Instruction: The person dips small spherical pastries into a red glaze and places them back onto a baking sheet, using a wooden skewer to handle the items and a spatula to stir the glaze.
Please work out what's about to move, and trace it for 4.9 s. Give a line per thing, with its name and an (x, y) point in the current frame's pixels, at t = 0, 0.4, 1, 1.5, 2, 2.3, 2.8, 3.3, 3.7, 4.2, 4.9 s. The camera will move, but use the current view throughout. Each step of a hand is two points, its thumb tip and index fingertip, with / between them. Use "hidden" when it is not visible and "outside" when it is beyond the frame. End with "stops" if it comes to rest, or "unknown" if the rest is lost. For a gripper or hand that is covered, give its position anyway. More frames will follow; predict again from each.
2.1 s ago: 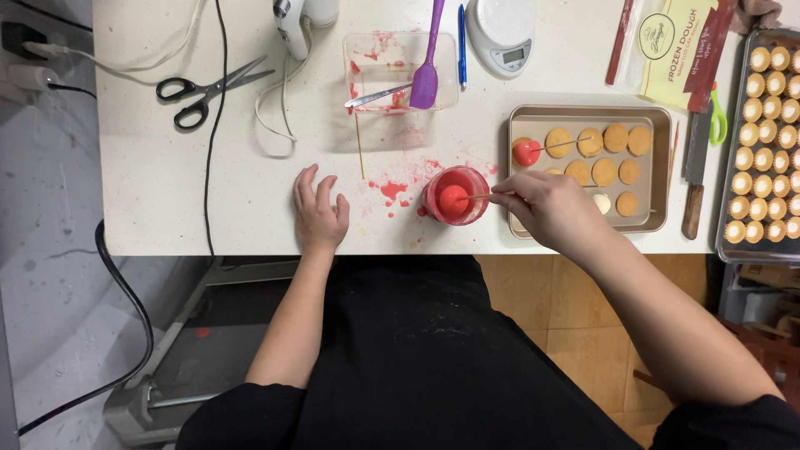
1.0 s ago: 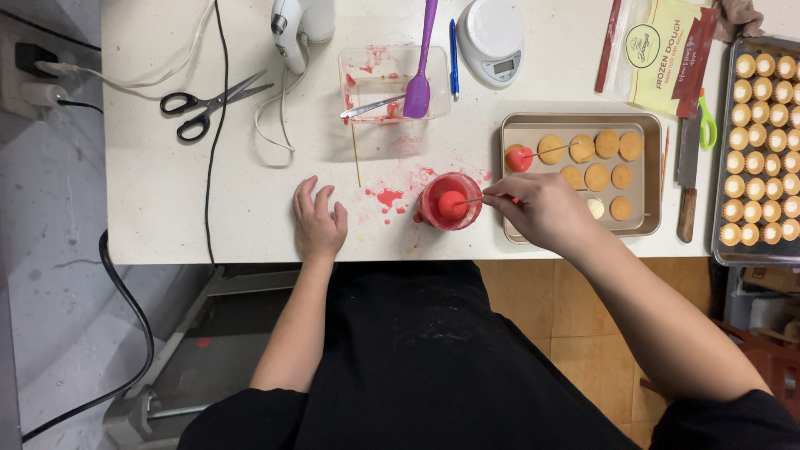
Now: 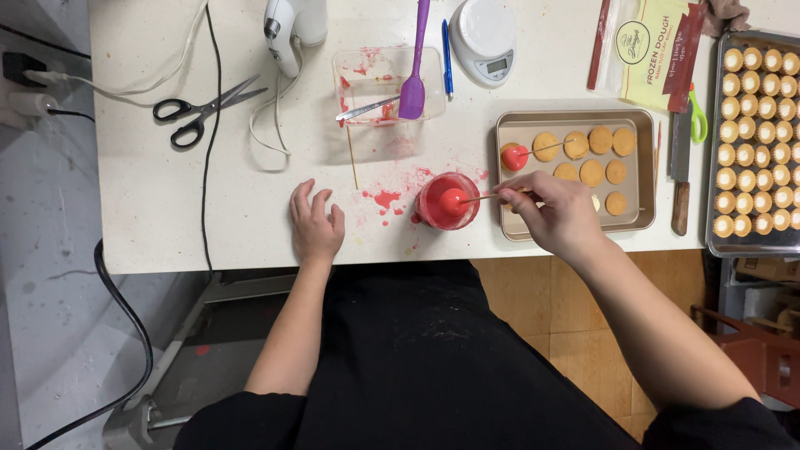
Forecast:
red glazed pastry ball on a skewer: (454, 201) (466, 205) (479, 205) (493, 210) (468, 202) (479, 204) (503, 211) (488, 200) (474, 205) (487, 207) (476, 196)
right hand: (503, 194)/(506, 188) (503, 195)/(511, 191) (503, 199)/(512, 198) (528, 191)/(535, 192) (510, 186)/(517, 187) (516, 193)/(524, 193) (543, 195)/(547, 196) (563, 189)/(561, 187) (526, 200)/(525, 194) (537, 200)/(534, 196) (540, 199)/(530, 189)

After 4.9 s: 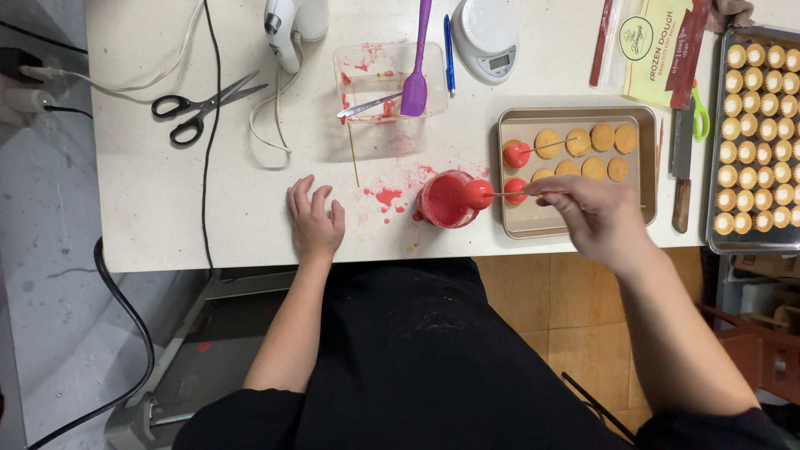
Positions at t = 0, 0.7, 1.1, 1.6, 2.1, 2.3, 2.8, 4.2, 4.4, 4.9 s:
red glazed pastry ball on a skewer: (479, 194) (501, 204) (491, 206) (477, 207) (491, 209) (504, 216) (487, 200) (513, 205) (484, 204) (471, 206)
left hand: (335, 203)/(328, 191) (335, 203)/(327, 191) (336, 202)/(328, 192) (336, 203)/(328, 192) (336, 202)/(328, 191) (336, 202)/(328, 191) (336, 201)/(328, 191) (333, 200)/(325, 188) (332, 200)/(324, 187) (331, 202)/(314, 182)
right hand: (544, 197)/(534, 187) (552, 199)/(543, 194) (578, 198)/(557, 190) (536, 202)/(523, 193) (545, 212)/(532, 204) (551, 214)/(539, 206) (550, 197)/(541, 190) (601, 188)/(592, 187) (566, 180)/(560, 180) (516, 179)/(518, 177)

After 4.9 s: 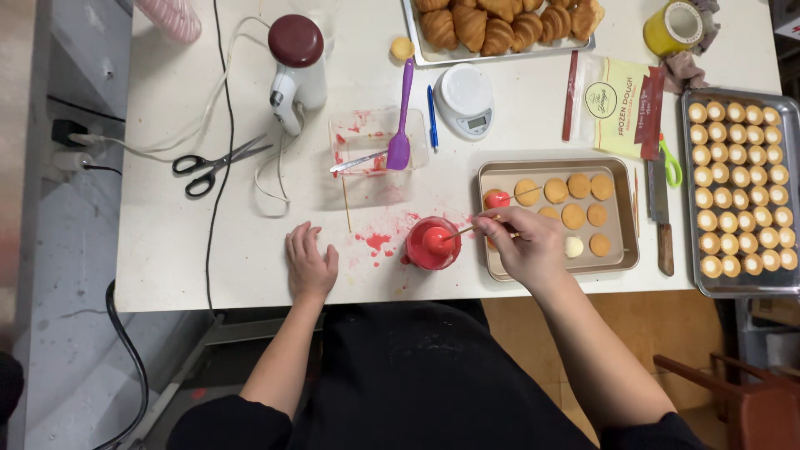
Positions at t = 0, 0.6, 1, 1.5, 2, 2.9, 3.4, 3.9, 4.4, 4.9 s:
red glazed pastry ball on a skewer: (438, 241) (477, 231) (597, 182) (554, 182) (553, 180) (563, 184) stops
wooden skewer: (635, 212) (635, 212) (635, 212) (635, 212) (635, 212) (635, 212) (609, 227) (635, 258) (618, 266) (610, 264)
left hand: (331, 247)/(316, 230) (328, 247)/(312, 230) (308, 254)/(290, 244) (350, 304)/(332, 305) (356, 308)/(339, 308) (378, 324)/(365, 321) (508, 292)/(507, 284) (593, 258)/(603, 264) (593, 266)/(604, 277) (588, 263)/(599, 272)
right hand: (482, 219)/(484, 217) (529, 217)/(529, 213) (658, 169)/(652, 168) (574, 170)/(571, 168) (567, 169)/(566, 166) (635, 212)/(638, 202) (610, 248)/(616, 254) (650, 262)/(646, 258) (673, 269)/(645, 282) (655, 267)/(636, 279)

